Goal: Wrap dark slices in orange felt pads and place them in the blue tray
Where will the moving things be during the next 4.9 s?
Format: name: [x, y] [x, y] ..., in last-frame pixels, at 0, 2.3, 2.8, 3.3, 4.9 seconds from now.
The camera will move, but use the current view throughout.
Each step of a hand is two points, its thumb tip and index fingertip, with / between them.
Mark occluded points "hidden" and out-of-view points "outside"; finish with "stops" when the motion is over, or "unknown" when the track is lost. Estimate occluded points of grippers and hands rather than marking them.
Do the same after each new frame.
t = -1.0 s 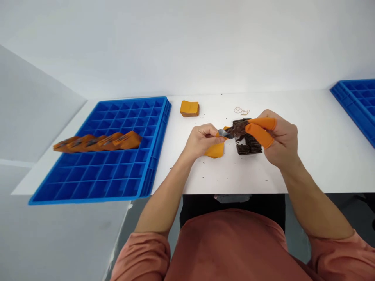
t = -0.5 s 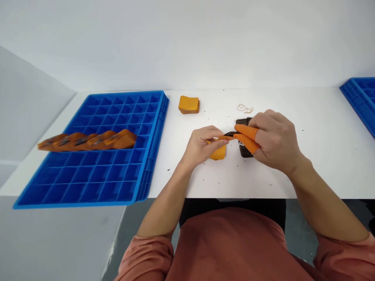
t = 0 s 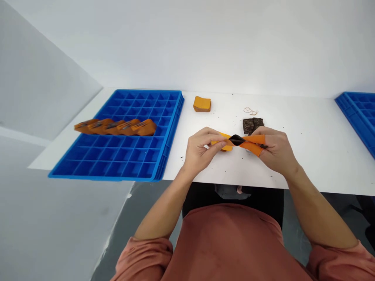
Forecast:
orange felt pad: [236, 141] [95, 129] hidden hidden [94, 127]
left hand: [225, 141]/[227, 141] [93, 123]/[96, 124] [97, 114]/[101, 124] [88, 108]/[93, 106] [222, 148]/[222, 148]

